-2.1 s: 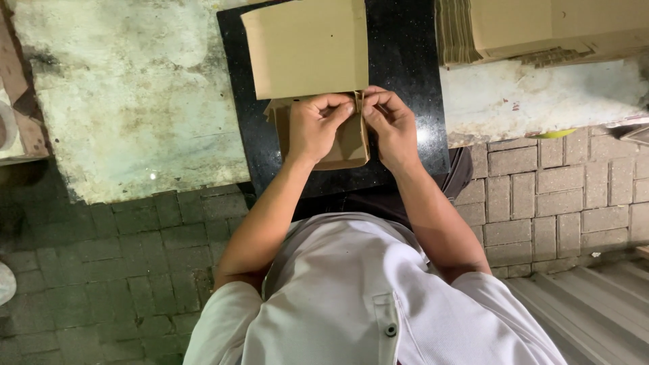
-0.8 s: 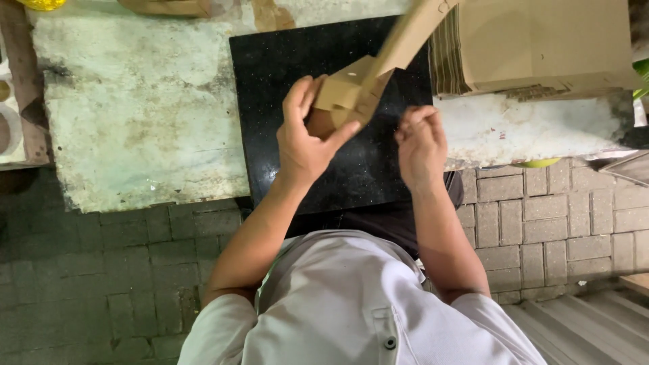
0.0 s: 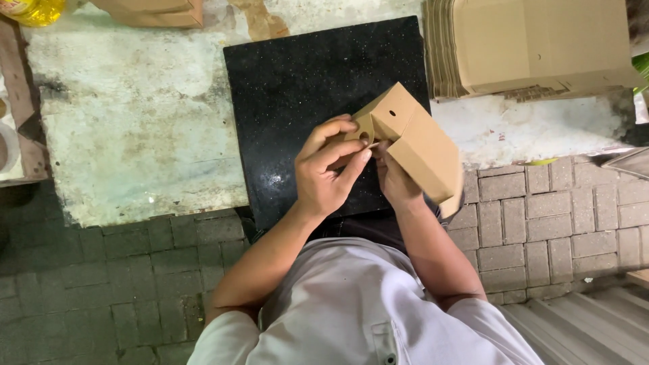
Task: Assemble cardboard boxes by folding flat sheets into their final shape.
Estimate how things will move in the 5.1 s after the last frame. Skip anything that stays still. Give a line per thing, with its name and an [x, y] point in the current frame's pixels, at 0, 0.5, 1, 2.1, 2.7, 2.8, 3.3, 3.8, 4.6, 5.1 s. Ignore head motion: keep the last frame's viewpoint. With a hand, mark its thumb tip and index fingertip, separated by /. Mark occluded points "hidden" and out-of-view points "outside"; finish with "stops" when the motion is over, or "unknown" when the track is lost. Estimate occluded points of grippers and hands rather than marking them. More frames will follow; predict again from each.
brown cardboard box: [406, 137] [394, 139] [396, 140] [402, 146] [395, 145] [387, 132] [354, 145] [335, 118] [298, 141] [280, 148]
left hand: [369, 149]/[364, 145] [372, 146]/[369, 144] [372, 145]/[370, 141] [368, 162]/[364, 125] [381, 179]/[376, 148] [360, 158]/[350, 133] [321, 137]/[320, 123] [363, 158]/[349, 140] [334, 168]/[331, 168] [329, 177]/[330, 180]
right hand: [383, 142]/[385, 136] [378, 152]/[376, 142] [394, 161]/[393, 153] [381, 169]/[382, 162] [336, 164]/[341, 155] [338, 163]/[342, 155] [416, 132]/[397, 118] [372, 150]/[396, 135] [348, 170]/[353, 165] [340, 175]/[348, 170]

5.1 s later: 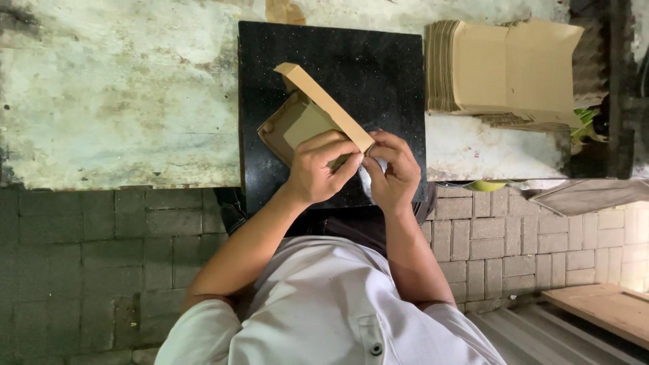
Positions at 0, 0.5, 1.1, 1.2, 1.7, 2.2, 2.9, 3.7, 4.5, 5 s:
brown cardboard box: [312, 117] [357, 131] [417, 113] [433, 104] [410, 100] [402, 106] [397, 100] [369, 122] [342, 108] outside
left hand: [366, 148]/[365, 152] [346, 123]/[323, 109] [368, 117]/[363, 107] [387, 137]/[386, 131] [394, 145]/[392, 141] [384, 133]/[384, 133] [372, 130]/[371, 126] [332, 157]/[328, 142] [342, 156]/[334, 141] [242, 33]/outside
right hand: [362, 155]/[370, 151] [411, 140]/[417, 132] [426, 142]/[430, 140] [431, 168]/[415, 140] [396, 147]/[407, 145] [381, 142]/[384, 138] [370, 150]/[366, 134] [408, 140]/[413, 124] [355, 156]/[352, 122] [310, 176]/[314, 146]

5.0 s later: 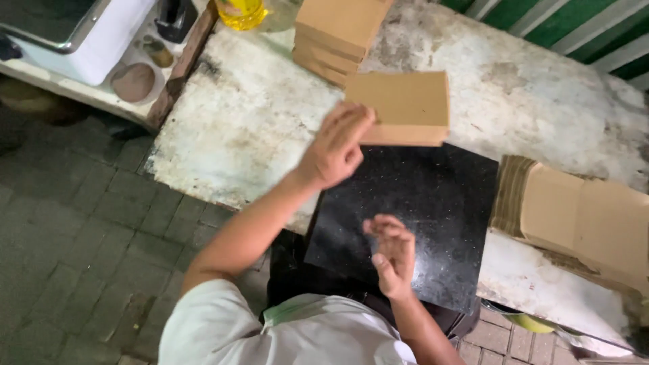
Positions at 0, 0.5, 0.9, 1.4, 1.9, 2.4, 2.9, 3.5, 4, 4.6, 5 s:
brown cardboard box: [398, 107] outside outside hidden hidden hidden hidden hidden hidden hidden hidden
brown cardboard box blank: [583, 218] [583, 218] [583, 218] [583, 218] [575, 226] [510, 241] [400, 211] [408, 190] [416, 183] [411, 186] [417, 186]
left hand: [363, 132]/[379, 116] outside unknown
right hand: [376, 255]/[388, 231] [410, 290]/[404, 288] [472, 285]/[466, 282] [568, 254]/[557, 244] [572, 244]/[581, 249] [464, 231]/[474, 242] [451, 233]/[475, 219] [442, 244]/[442, 248] [423, 255]/[438, 248] [422, 254]/[431, 253] [423, 256]/[425, 254]

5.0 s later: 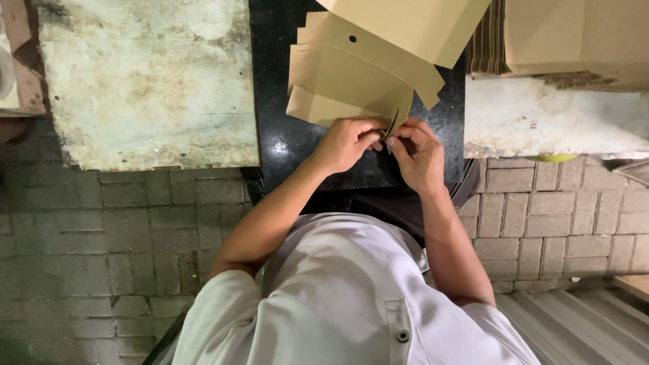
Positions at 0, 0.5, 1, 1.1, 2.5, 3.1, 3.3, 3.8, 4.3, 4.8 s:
brown cardboard box blank: [367, 53] [380, 58] [404, 83] [401, 75] [424, 57] [394, 54] [379, 36] [393, 80] [375, 84] [344, 99]
left hand: [384, 133]/[390, 125] [381, 122]/[385, 118] [356, 139]/[313, 106] [348, 132]/[333, 145] [379, 135]/[376, 111] [384, 140]/[375, 134] [351, 123]/[340, 135] [333, 125]/[327, 118] [411, 97]/[407, 100] [387, 124]/[388, 121]
right hand: [391, 138]/[394, 134] [379, 144]/[398, 134] [448, 131]/[462, 138] [450, 124]/[464, 132] [386, 139]/[387, 133] [384, 146]/[372, 121] [373, 145]/[369, 124] [415, 128]/[443, 100] [407, 143]/[408, 139] [405, 122]/[403, 130]

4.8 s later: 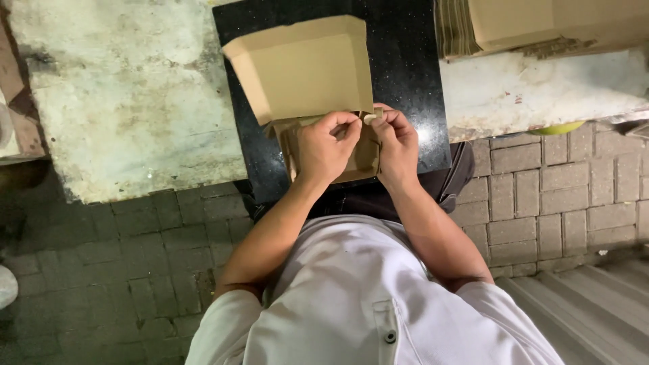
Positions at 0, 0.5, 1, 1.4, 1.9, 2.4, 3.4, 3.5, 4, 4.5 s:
brown cardboard box blank: [309, 103] [311, 111] [315, 108] [364, 82] [380, 97] [389, 107] [396, 123] [393, 123] [371, 123] [361, 126]
left hand: [356, 122]/[356, 119] [361, 127]/[364, 123] [353, 124]/[362, 123] [331, 119]/[310, 100] [371, 142]/[343, 111] [355, 147]/[351, 143] [377, 144]/[376, 146] [369, 139]/[368, 147] [337, 116]/[335, 97] [331, 103]/[324, 93]
right hand: [374, 117]/[374, 126] [365, 123]/[366, 130] [360, 134]/[362, 116] [389, 121]/[396, 94] [374, 171]/[380, 169] [396, 127]/[395, 138] [375, 144]/[393, 131] [378, 142]/[398, 129] [407, 126]/[415, 77] [408, 117]/[408, 108]

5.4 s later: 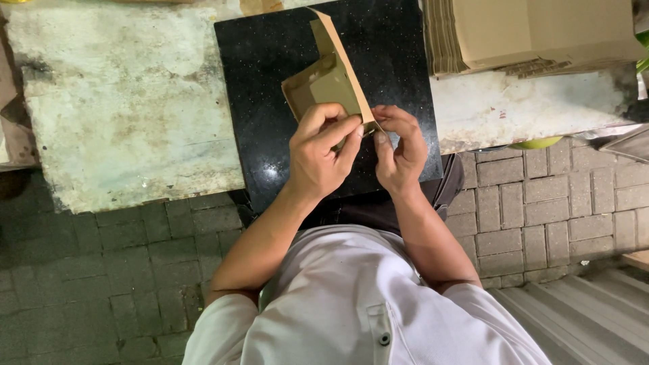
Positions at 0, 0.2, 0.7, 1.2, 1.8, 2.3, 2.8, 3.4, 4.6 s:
brown cardboard box blank: [330, 86] [326, 87] [317, 97] [312, 115] [316, 115] [361, 123] [395, 102] [400, 112] [400, 117]
left hand: [359, 123]/[360, 123] [359, 123]/[356, 123] [363, 129]/[362, 134] [365, 135]/[366, 140] [360, 139]/[374, 139] [315, 112]/[308, 99] [360, 145]/[369, 137] [367, 136]/[366, 136] [366, 138]/[369, 122]
right hand: [382, 130]/[381, 125] [376, 135]/[382, 129] [371, 134]/[376, 130] [368, 139]/[374, 134] [364, 141]/[381, 132] [424, 104]/[446, 85] [367, 146]/[380, 136] [374, 138]/[378, 138] [357, 161]/[358, 127]

